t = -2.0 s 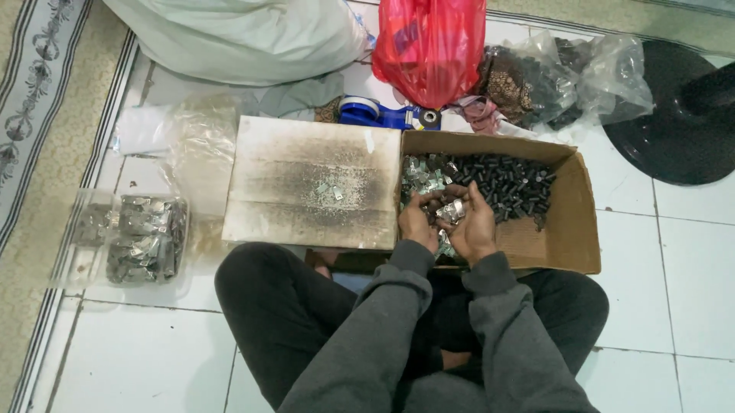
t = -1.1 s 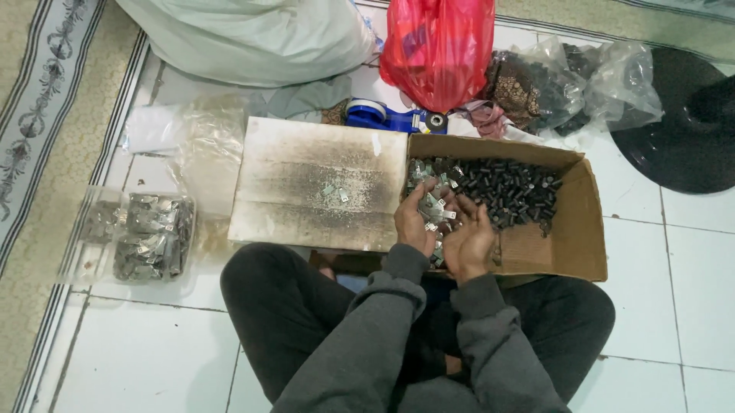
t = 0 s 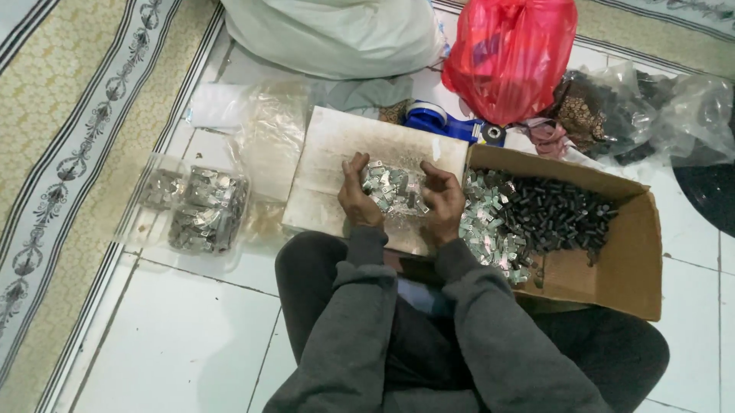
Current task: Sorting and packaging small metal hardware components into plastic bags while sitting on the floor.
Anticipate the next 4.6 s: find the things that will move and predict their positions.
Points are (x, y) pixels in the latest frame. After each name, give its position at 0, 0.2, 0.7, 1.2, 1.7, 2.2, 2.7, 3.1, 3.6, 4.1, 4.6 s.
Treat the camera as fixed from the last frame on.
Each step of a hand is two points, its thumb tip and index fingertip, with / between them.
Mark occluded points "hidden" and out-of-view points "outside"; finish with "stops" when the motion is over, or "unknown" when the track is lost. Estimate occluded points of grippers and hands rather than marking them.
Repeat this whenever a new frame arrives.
pile of small silver metal clips: (393, 188) (388, 191) (371, 179) stops
handful of small silver metal clips: hidden hidden hidden hidden hidden hidden (499, 232) (504, 223) (501, 228) (477, 209) (409, 179)
left hand: (343, 164)/(368, 153) (354, 167)/(365, 161) (348, 167)/(359, 159) (492, 244)/(496, 230) (478, 271)/(462, 226) (504, 255)/(484, 261) (482, 208)/(500, 212) (475, 204)/(493, 197) (475, 207)/(498, 204) (450, 182)/(472, 184) (386, 153)/(405, 154)
right hand: (422, 193)/(427, 167) (383, 232)/(395, 173) (368, 185)/(364, 174) (495, 231)/(493, 217) (473, 271)/(475, 230) (480, 257)/(476, 261) (514, 219)/(498, 221) (544, 233)/(532, 219) (545, 242)/(527, 228) (519, 214)/(502, 195) (437, 177)/(424, 166)

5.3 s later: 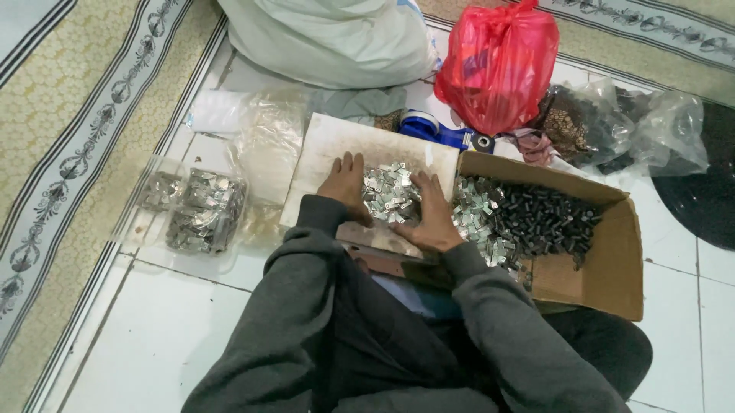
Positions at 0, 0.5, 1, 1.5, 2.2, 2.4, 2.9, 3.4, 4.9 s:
pile of small silver metal clips: (390, 193) (374, 184) (367, 175) (389, 187) stops
handful of small silver metal clips: hidden hidden hidden hidden hidden hidden hidden (478, 247) (443, 189)
left hand: (372, 226)/(359, 157) (374, 200)/(372, 159) (362, 174)/(363, 147) (365, 168)/(366, 155) (463, 268)/(459, 250) (470, 263)/(461, 253) (480, 261)/(468, 266) (458, 233)/(455, 241) (407, 173)/(420, 167)
right hand: (387, 231)/(410, 175) (376, 199)/(370, 157) (366, 175)/(365, 163) (463, 170)/(462, 160) (457, 279)/(465, 244) (456, 276)/(455, 267) (457, 262)/(456, 262) (502, 226)/(493, 233) (478, 184)/(463, 178)

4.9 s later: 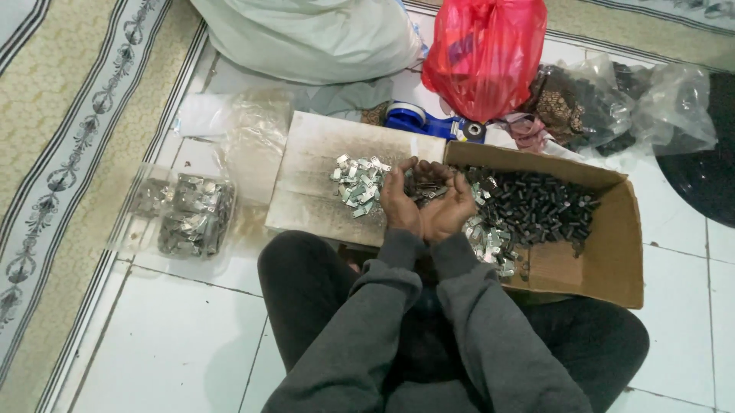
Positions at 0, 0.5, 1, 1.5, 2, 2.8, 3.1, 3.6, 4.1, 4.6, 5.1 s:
left hand: (388, 169)/(402, 161) (366, 145)/(376, 144) (346, 184)/(348, 157) (344, 174)/(345, 146) (344, 184)/(347, 162) (477, 271)/(470, 271) (465, 255)/(467, 257) (476, 218)/(460, 211) (451, 204)/(471, 199) (451, 215)/(469, 212) (452, 202)/(465, 204)
right hand: (460, 177)/(444, 171) (428, 184)/(411, 158) (347, 218)/(379, 150) (355, 182)/(353, 164) (370, 218)/(386, 160) (442, 227)/(446, 197) (432, 237)/(435, 237) (461, 235)/(458, 234) (490, 192)/(472, 213) (525, 206)/(509, 205) (496, 213)/(481, 210)

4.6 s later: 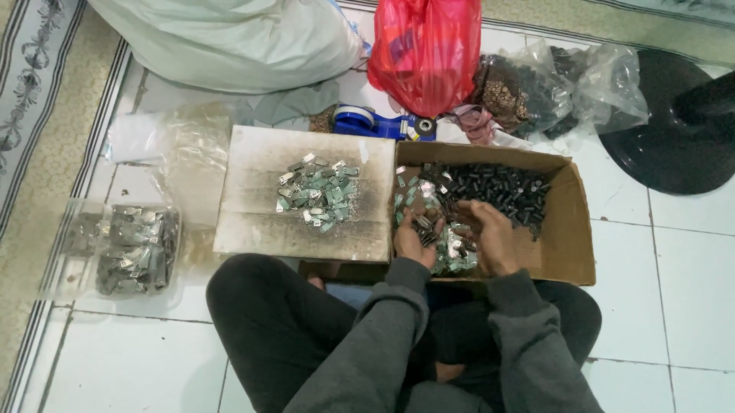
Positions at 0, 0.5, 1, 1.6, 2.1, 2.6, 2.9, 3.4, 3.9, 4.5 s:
pile of small silver metal clips: (318, 192) (318, 192) (318, 192) (318, 192) (315, 191) (313, 196) (312, 198) (303, 202) (306, 195) (306, 195)
handful of small silver metal clips: (426, 229) (435, 227) (329, 196) hidden hidden hidden hidden hidden hidden hidden
left hand: (408, 217)/(425, 212) (404, 206)/(419, 206) (296, 182)/(318, 172) (275, 163)/(306, 166) (300, 172)/(303, 156) (303, 177)/(304, 149) (294, 176)/(291, 146) (295, 173)/(302, 156) (286, 166)/(297, 156) (426, 249)/(422, 216)
right hand: (475, 203)/(460, 202) (451, 210)/(437, 209) (344, 174)/(329, 166) (366, 184)/(354, 162) (304, 238)/(320, 157) (308, 220)/(307, 176) (303, 207)/(304, 146) (297, 236)/(289, 172) (339, 160)/(330, 152) (417, 252)/(422, 235)

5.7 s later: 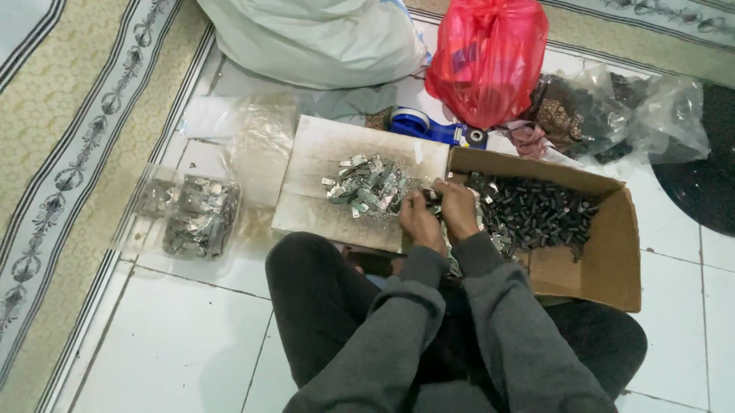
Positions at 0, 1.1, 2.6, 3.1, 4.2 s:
small clear plastic bag: hidden hidden hidden (269, 173) (284, 190)
left hand: (414, 192)/(426, 188) (353, 200)/(359, 201) (288, 168)/(288, 162) (267, 199)/(269, 199) (281, 170)/(270, 174)
right hand: (439, 182)/(440, 179) (403, 186)/(404, 175) (327, 196)/(327, 188) (272, 180)/(273, 179) (289, 189)/(288, 168)

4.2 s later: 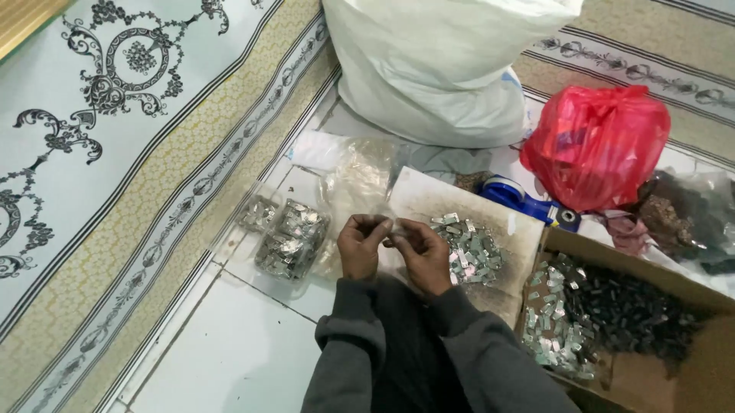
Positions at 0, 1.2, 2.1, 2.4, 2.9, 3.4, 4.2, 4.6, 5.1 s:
pile of small silver metal clips: (466, 249) (466, 249) (469, 250) (462, 239) (468, 247) (484, 253) stops
small clear plastic bag: (388, 239) (464, 277) (401, 237) stops
handful of small silver metal clips: hidden hidden hidden hidden hidden (503, 238) (517, 232) (512, 226) (474, 235)
left hand: (390, 220)/(378, 221) (454, 275)/(453, 271) (433, 241)/(441, 225) (439, 242)/(447, 223) (443, 242)/(450, 224) (448, 246)/(455, 228) (453, 246)/(461, 226) stops
right hand: (393, 239)/(396, 219) (477, 283)/(480, 281) (448, 275)/(489, 226) (439, 257)/(457, 215) (467, 228)/(471, 232) (509, 219)/(502, 238) (542, 211)/(519, 220) (526, 200)/(517, 215) (488, 213)/(482, 229)

